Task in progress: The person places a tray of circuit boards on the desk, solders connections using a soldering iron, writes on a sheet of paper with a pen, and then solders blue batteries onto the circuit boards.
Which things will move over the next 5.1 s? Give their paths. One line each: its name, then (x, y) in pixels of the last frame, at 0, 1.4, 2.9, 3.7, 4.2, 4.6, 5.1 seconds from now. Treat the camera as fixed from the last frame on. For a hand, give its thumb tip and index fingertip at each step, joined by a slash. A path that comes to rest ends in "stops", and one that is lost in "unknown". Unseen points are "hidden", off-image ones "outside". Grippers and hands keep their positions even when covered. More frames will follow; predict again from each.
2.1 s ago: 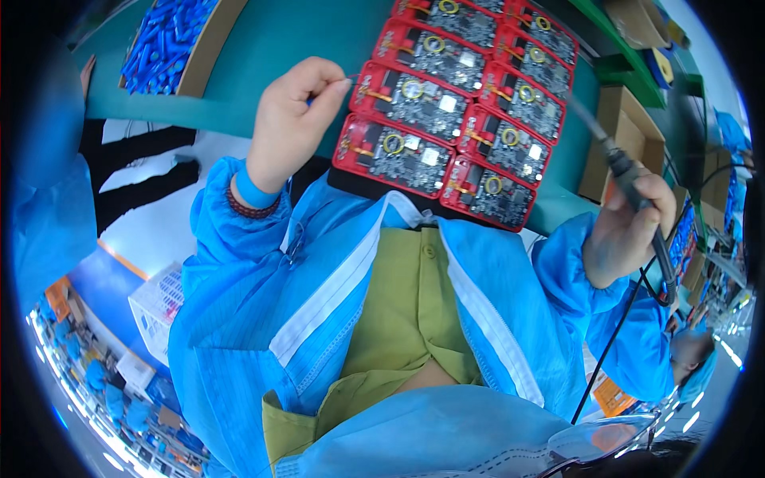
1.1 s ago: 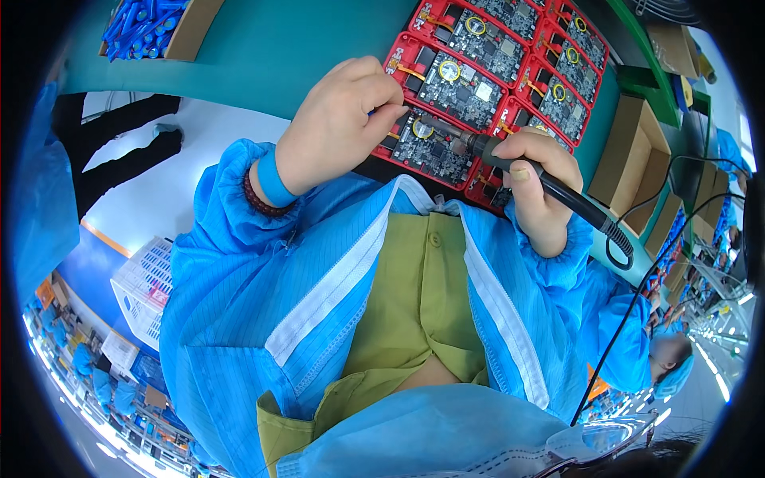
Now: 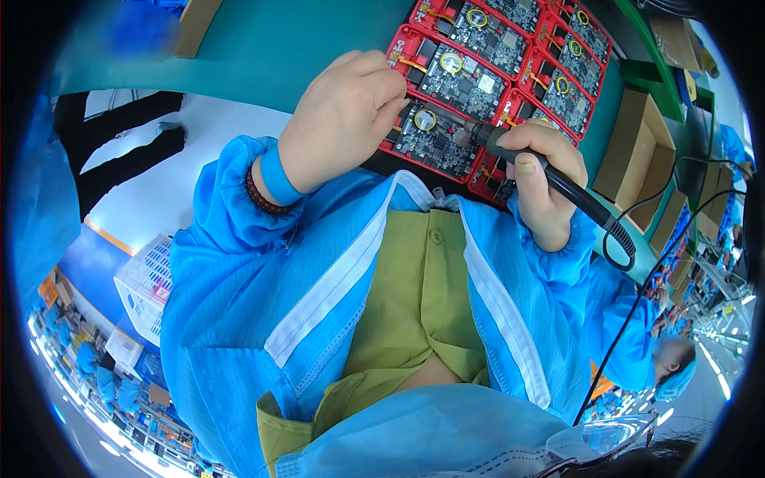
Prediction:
soldering iron: (508, 146) (530, 163) (662, 199) (661, 207) (663, 198) (662, 179) (658, 172)
cardboard box of blue batteries: (161, 22) (161, 22) (161, 22) (161, 22) (161, 22) (161, 22) outside
left hand: (400, 100)/(395, 93) (395, 97)/(392, 94) (407, 85)/(411, 79) (475, 101)/(496, 96) outside outside outside
right hand: (507, 162)/(505, 140) (542, 170)/(525, 149) (678, 253)/(671, 194) (676, 253)/(669, 199) (674, 248)/(671, 200) (677, 229)/(670, 181) (677, 218)/(668, 172)

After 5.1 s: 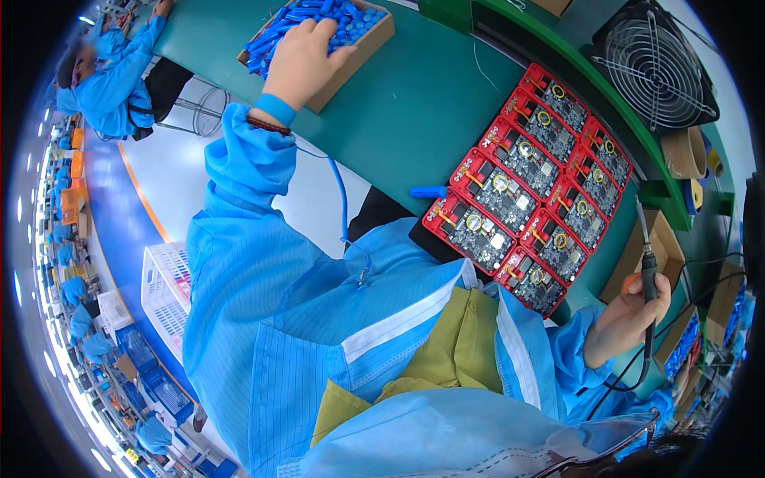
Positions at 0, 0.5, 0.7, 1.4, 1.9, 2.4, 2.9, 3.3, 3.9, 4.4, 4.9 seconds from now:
soldering iron: (649, 272) (644, 278) (642, 285) (644, 285) (647, 284) (646, 308) (642, 298) (634, 303) (583, 259) stops
cardboard box of blue batteries: (317, 45) (317, 39) (323, 38) (374, 42) (395, 43) (419, 56) stops
blue battery: hidden hidden hidden hidden hidden hidden hidden hidden (520, 275) (523, 282) (524, 254)
left hand: (346, 46)/(332, 38) (357, 58)/(341, 48) (357, 58)/(343, 48) (423, 60)/(425, 54) (447, 76)/(448, 68) (410, 21)/(424, 20) (399, 55)/(418, 39) (398, 10)/(398, 5) (551, 252)/(547, 257) (559, 259)/(558, 257) (552, 246)/(559, 242)
right hand: (663, 309)/(659, 272) (655, 316)/(650, 280) (652, 320)/(649, 283) (654, 319)/(650, 283) (657, 320)/(653, 283) (653, 342)/(652, 306) (651, 329)/(647, 295) (638, 325)/(636, 292) (558, 258)/(582, 238) (565, 264)/(588, 244) (566, 260)/(589, 248)

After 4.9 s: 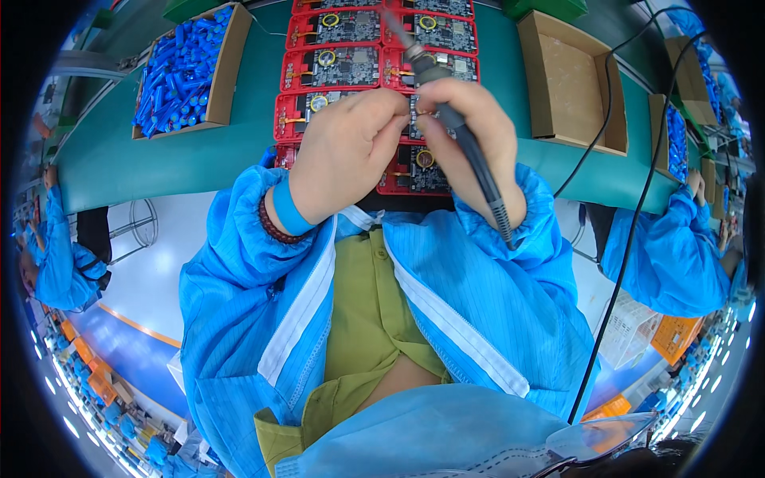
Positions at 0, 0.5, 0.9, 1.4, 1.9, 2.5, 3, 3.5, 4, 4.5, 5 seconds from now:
soldering iron: (445, 108) (454, 110) (608, 99) (523, 68) (382, 89) (378, 95) (378, 87) (375, 87) (406, 70) (561, 138) (584, 117)
blue battery: (363, 149) (340, 122) (323, 103) hidden hidden hidden hidden hidden hidden hidden hidden
left hand: (397, 119)/(402, 110) (422, 121)/(429, 112) (323, 59)/(326, 54) (293, 76)/(291, 77) (301, 97)/(298, 98) (302, 98)/(299, 99) (302, 98)/(299, 97) (303, 97)/(299, 95) (303, 97)/(299, 95) (288, 108)/(285, 109) (295, 99)/(293, 95)
right hand: (425, 121)/(426, 90) (440, 130)/(446, 97) (590, 95)/(600, 72) (560, 74)/(527, 55) (376, 93)/(373, 87) (369, 102)/(366, 95) (375, 93)/(372, 86) (371, 94)/(368, 88) (418, 83)/(407, 73) (582, 152)/(561, 127) (611, 141)/(589, 113)

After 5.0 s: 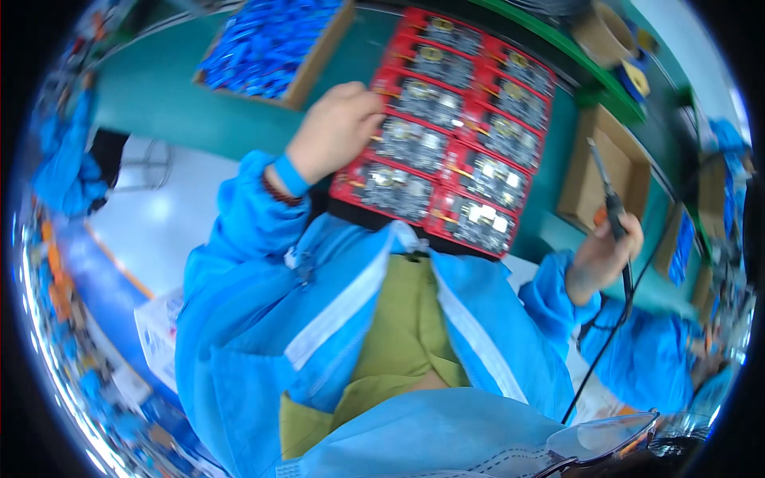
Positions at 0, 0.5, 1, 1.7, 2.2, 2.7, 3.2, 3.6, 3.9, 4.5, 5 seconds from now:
soldering iron: (616, 217) (573, 160) (565, 155) (520, 129) (503, 145) (520, 148) (516, 150) (513, 150) (511, 155) (518, 160) (611, 189)
blue battery: hidden hidden hidden (484, 130) (462, 177) hidden hidden hidden hidden hidden hidden
left hand: (376, 114)/(375, 110) (241, 46)/(238, 39) (235, 40)/(229, 31) (462, 130)/(456, 112) (472, 164)/(474, 146) (468, 162)/(467, 165) (469, 152)/(467, 154) (468, 152)/(469, 152) (469, 161)/(473, 152) (471, 164)/(478, 161) (444, 108)/(444, 108)
right hand: (631, 243)/(621, 214) (592, 198)/(574, 156) (583, 183)/(564, 151) (473, 156)/(503, 111) (480, 157)/(491, 130) (490, 162)/(502, 134) (489, 164)/(503, 136) (485, 164)/(500, 135) (487, 167)/(498, 140) (493, 168)/(507, 147) (588, 178)/(604, 167)

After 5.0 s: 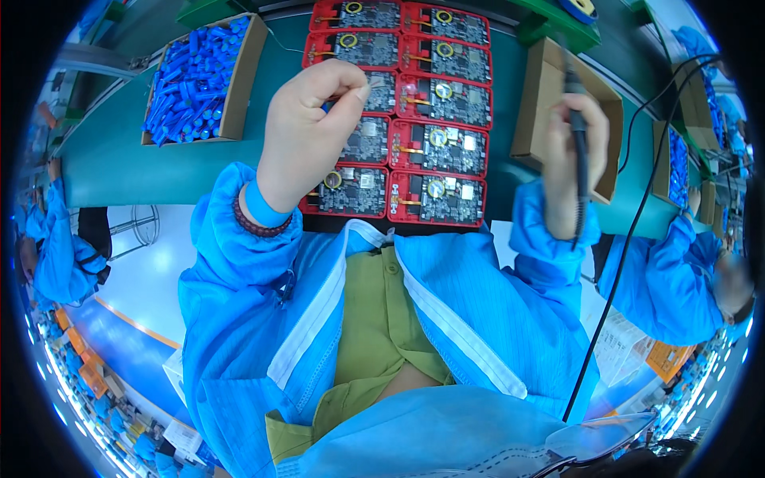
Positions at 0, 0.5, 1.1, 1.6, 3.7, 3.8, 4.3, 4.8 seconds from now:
soldering iron: (577, 125) (509, 94) (398, 72) (397, 72) (539, 121) (552, 117) (520, 128) (466, 98)
left hand: (361, 96)/(363, 95) (306, 75)/(305, 71) (321, 76)/(320, 72) (322, 75)/(323, 71) (295, 75)/(294, 61) (215, 77)/(216, 69) (202, 95)/(204, 80) (274, 118)/(274, 99)
right hand: (549, 120)/(563, 103) (514, 103)/(493, 93) (393, 65)/(388, 76) (395, 66)/(387, 74) (578, 130)/(544, 116) (589, 136)/(553, 119) (570, 147)/(525, 131) (460, 143)/(455, 95)

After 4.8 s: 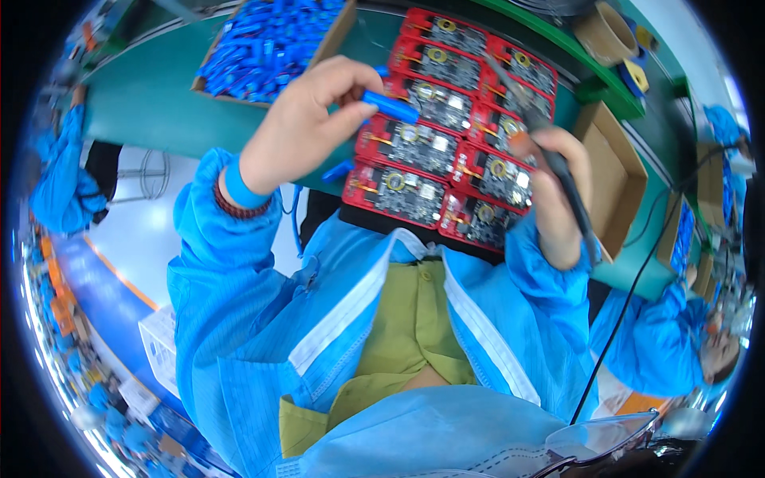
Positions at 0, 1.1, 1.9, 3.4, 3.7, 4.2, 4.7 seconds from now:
soldering iron: (547, 143) (538, 133) (519, 148) (527, 150) (623, 172) (530, 80) (501, 61)
blue battery: (391, 106) (472, 145) (460, 172) hidden hidden hidden hidden
left hand: (367, 105)/(373, 86) (498, 154)/(496, 140) (490, 137)/(495, 143) (495, 148)/(496, 144) (410, 60)/(412, 62) (410, 36)/(407, 32) (417, 45)/(414, 43)
right hand: (535, 180)/(538, 138) (510, 141)/(527, 112) (505, 159)/(508, 133) (515, 156)/(525, 135) (610, 168)/(621, 152) (536, 73)/(522, 70) (488, 44)/(476, 51)

